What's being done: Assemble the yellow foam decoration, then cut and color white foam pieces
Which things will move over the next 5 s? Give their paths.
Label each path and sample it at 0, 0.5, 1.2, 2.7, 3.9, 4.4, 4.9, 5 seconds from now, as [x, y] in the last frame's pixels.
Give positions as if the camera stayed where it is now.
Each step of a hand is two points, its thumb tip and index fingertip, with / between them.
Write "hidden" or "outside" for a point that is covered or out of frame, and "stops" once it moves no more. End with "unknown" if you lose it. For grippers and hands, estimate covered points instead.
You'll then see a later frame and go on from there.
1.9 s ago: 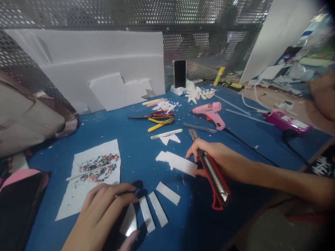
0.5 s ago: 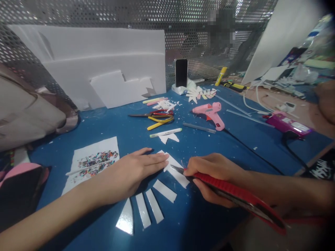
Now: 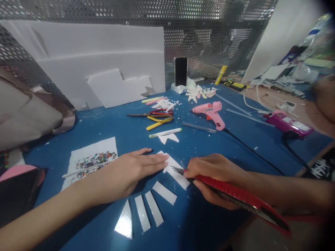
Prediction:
red utility knife: [232, 195] [233, 195] [240, 208] [269, 197] [243, 177] [242, 184] [243, 188] [244, 191]
long jagged white foam piece: [175, 170] [175, 170] [175, 169] [178, 172] [189, 175] stops
left hand: [138, 170]/[172, 165] [139, 171]/[172, 165] [145, 173]/[172, 163] [140, 173]/[166, 168] [174, 195]/[188, 181] [173, 201]/[188, 181] [177, 200]/[188, 184] [178, 198]/[186, 186]
right hand: [197, 181]/[192, 182] [197, 180]/[192, 182] [203, 186]/[213, 192] [226, 183]/[218, 181] [209, 169]/[204, 168] [206, 176]/[201, 175] [206, 177]/[204, 178] [207, 177]/[205, 179]

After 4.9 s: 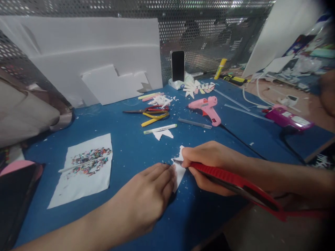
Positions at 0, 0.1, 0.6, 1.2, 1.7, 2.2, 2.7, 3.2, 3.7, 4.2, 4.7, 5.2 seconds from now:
red utility knife: [231, 183] [232, 186] [233, 194] [239, 169] [212, 156] [203, 156] [198, 148] stops
long jagged white foam piece: [178, 171] [179, 170] [180, 168] [181, 167] [180, 159] [157, 135] [162, 158] [172, 154] [180, 157] [172, 152] stops
white foam strip: [134, 206] [134, 206] [134, 206] [134, 206] [134, 206] [134, 206] [134, 206] [134, 206] [134, 206] [135, 207] [142, 198] [139, 204]
white foam strip: [145, 201] [145, 201] [145, 201] [145, 201] [145, 201] [145, 201] [145, 201] [145, 201] [145, 201] [146, 203] [151, 194] hidden
thin white foam strip: hidden hidden hidden hidden hidden hidden hidden [152, 178] [121, 190] [115, 216] [127, 207] [130, 213]
left hand: [167, 193]/[179, 179] [168, 192]/[177, 180] [170, 191]/[177, 180] [181, 185]/[175, 176] [168, 169]/[168, 164] [160, 153]/[157, 146] [161, 171]/[155, 165] [157, 172]/[153, 171] [126, 192]/[126, 185] [118, 199]/[118, 199] [123, 194]/[130, 192] [112, 202]/[119, 188]
right hand: [194, 172]/[192, 172] [195, 172]/[193, 173] [200, 178]/[200, 180] [219, 158]/[208, 153] [215, 144]/[200, 142] [190, 136]/[185, 141] [162, 157]/[169, 157] [171, 147]/[174, 148] [174, 146]/[168, 130] [134, 229]/[134, 193] [150, 219]/[143, 182] [135, 241]/[126, 204]

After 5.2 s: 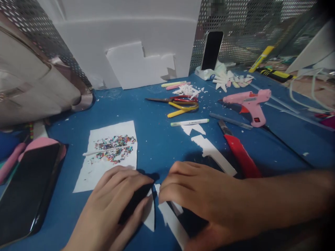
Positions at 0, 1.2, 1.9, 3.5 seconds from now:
white foam triangle: [149, 215] [148, 213] [148, 208] hidden
white foam strip: [177, 208] [172, 198] [175, 199] [179, 206]
white foam strip: hidden [182, 199] [186, 202] [192, 211]
thin white foam strip: [170, 218] [163, 202] [164, 202] [166, 204]
left hand: [144, 199]/[152, 185] [164, 233]/[155, 186] [159, 215]/[151, 191] [161, 208]/[171, 209]
right hand: outside/[163, 205] [187, 223]/[169, 181] [169, 228]/[160, 184] [178, 189]/[178, 194]

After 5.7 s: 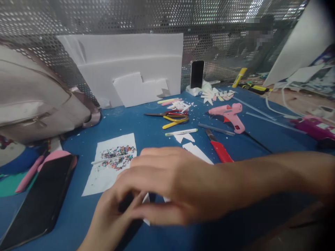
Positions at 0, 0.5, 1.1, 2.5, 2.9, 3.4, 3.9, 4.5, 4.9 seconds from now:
red utility knife: [220, 150] [220, 150] [220, 150] [220, 150] [228, 157] [238, 165] [245, 168] [240, 170] [240, 170]
long jagged white foam piece: [198, 153] [198, 153] [198, 153] [198, 153] [205, 158] [203, 159] [203, 159] [202, 146] [194, 149]
white foam triangle: [147, 213] [147, 213] [139, 210] [146, 206] [149, 207] [152, 213] [157, 219] stops
white foam strip: [183, 192] [183, 192] [183, 192] [182, 182] [183, 187] stops
thin white foam strip: hidden [132, 191] [156, 209] [159, 204] stops
white foam fishtail piece: [184, 137] [184, 137] [184, 137] [184, 137] [184, 137] [184, 137] [186, 136] [181, 154] [192, 161]
left hand: [145, 190]/[144, 188] [142, 184]/[140, 183] [139, 213]/[142, 179] [147, 209]/[153, 172] [151, 211]/[156, 177] [173, 181]/[185, 170] [183, 141]/[181, 133] [176, 164]/[176, 157] [188, 175]/[187, 170]
right hand: [130, 236]/[123, 209] [144, 182]/[145, 182] [151, 197]/[152, 198] [182, 206]/[171, 166] [200, 174]/[191, 151] [233, 152]/[225, 154] [229, 157]/[217, 157] [207, 153]/[202, 142] [202, 165]/[196, 154]

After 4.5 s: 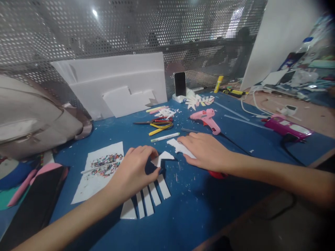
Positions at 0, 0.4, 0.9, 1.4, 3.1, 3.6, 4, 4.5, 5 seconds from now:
red utility knife: [215, 172] [215, 172] [215, 172] [215, 172] [215, 172] [215, 172] [215, 172] [198, 157] [191, 155]
long jagged white foam piece: [182, 149] [174, 152] [175, 153] [176, 150] [128, 126] stops
white foam triangle: [129, 210] [129, 210] [124, 210] [119, 210] [128, 200] [130, 193] [130, 192] [131, 192] [129, 202]
white foam fishtail piece: [163, 158] [173, 163] [176, 172] stops
left hand: [157, 167]/[157, 160] [165, 175]/[165, 170] [167, 192]/[175, 186] [118, 206]/[129, 194] [120, 202]/[132, 182] [123, 195]/[135, 176] [115, 202]/[131, 189] [127, 206]/[133, 177] [127, 210]/[136, 179]
right hand: [185, 154]/[181, 145] [180, 165]/[174, 156] [172, 153]/[172, 154] [178, 156]/[170, 145] unknown

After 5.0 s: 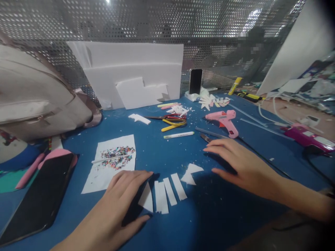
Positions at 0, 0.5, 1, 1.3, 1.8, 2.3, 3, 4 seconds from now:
red utility knife: [220, 158] [239, 158] stops
white foam triangle: [147, 199] [150, 200] [148, 197] [148, 198] [148, 198] [149, 198] [147, 193] [156, 184]
white foam strip: [163, 197] [165, 190] [166, 189] [166, 189] [166, 189] [166, 189] [166, 189] [168, 181]
white foam strip: [170, 192] [170, 188] [172, 186] [172, 186] [172, 186] [172, 186] [172, 186] [174, 179]
white foam strip: [178, 187] [180, 187] [180, 183] [180, 182] [180, 182] [180, 182] [180, 182] [177, 173]
thin white foam strip: [158, 197] [159, 192] [157, 191] [158, 192] [159, 194] [158, 191] [158, 191] [163, 182]
white foam fishtail piece: [191, 173] [190, 176] [190, 179] [190, 177] [194, 171] [197, 178] [189, 174] [186, 172]
left hand: [142, 206]/[154, 176] [159, 199]/[165, 168] [156, 199]/[160, 166] [161, 200]/[162, 165] [164, 199]/[171, 167] [157, 200]/[163, 164] [141, 197]/[147, 166] [150, 191]/[154, 160]
right hand: [213, 168]/[205, 152] [173, 209]/[164, 177] [182, 203]/[170, 169] [188, 202]/[175, 166] [197, 184]/[185, 162] [202, 169]/[193, 183] [196, 189]/[180, 166] [185, 194]/[170, 165]

